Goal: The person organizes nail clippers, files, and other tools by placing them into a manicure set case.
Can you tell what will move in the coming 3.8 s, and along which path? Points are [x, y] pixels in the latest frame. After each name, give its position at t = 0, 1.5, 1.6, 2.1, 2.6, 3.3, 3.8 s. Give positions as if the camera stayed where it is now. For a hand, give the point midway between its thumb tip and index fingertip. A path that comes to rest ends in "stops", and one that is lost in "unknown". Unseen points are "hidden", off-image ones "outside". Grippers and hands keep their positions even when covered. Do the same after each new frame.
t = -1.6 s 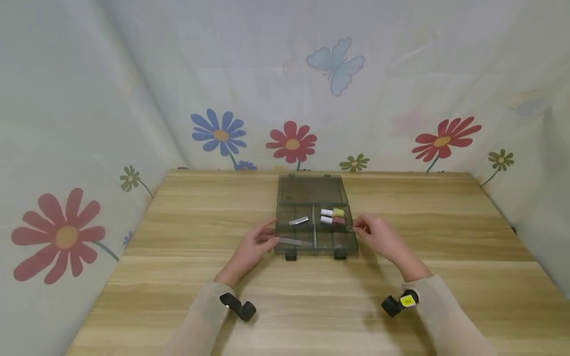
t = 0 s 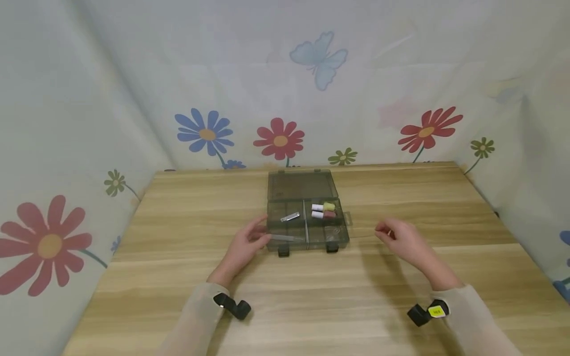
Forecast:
right hand: [368, 231] [396, 253] [398, 254] [409, 263] [417, 278] [413, 308] [412, 317]

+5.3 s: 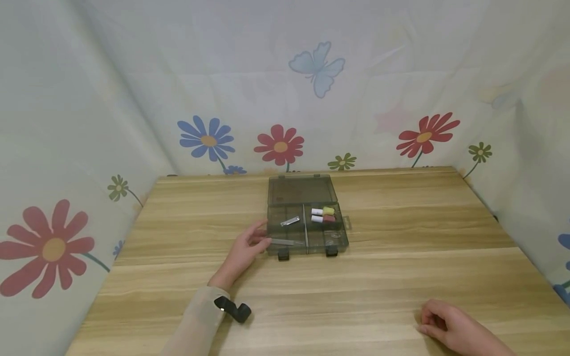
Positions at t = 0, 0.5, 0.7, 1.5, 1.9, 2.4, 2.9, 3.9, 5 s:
small clear artificial nail tip: [417, 326] [410, 317] [406, 312] [395, 292] [386, 282] [377, 270] [366, 260] [351, 243] [334, 235]
right hand: [410, 323] [405, 314] [401, 308] [389, 291] [381, 281] [372, 269] [360, 259] [345, 243] [330, 234]

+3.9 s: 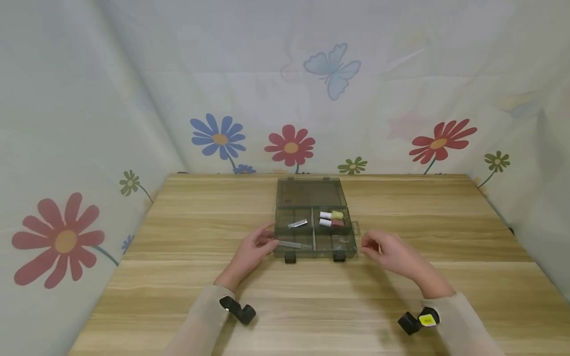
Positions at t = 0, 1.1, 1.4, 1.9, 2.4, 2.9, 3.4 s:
small clear artificial nail tip: [360, 248] [343, 239] [338, 236] [330, 233] [326, 232] [325, 238] [325, 238]
right hand: [354, 248] [339, 238] [335, 237] [328, 234] [323, 232] [322, 232] [327, 229]

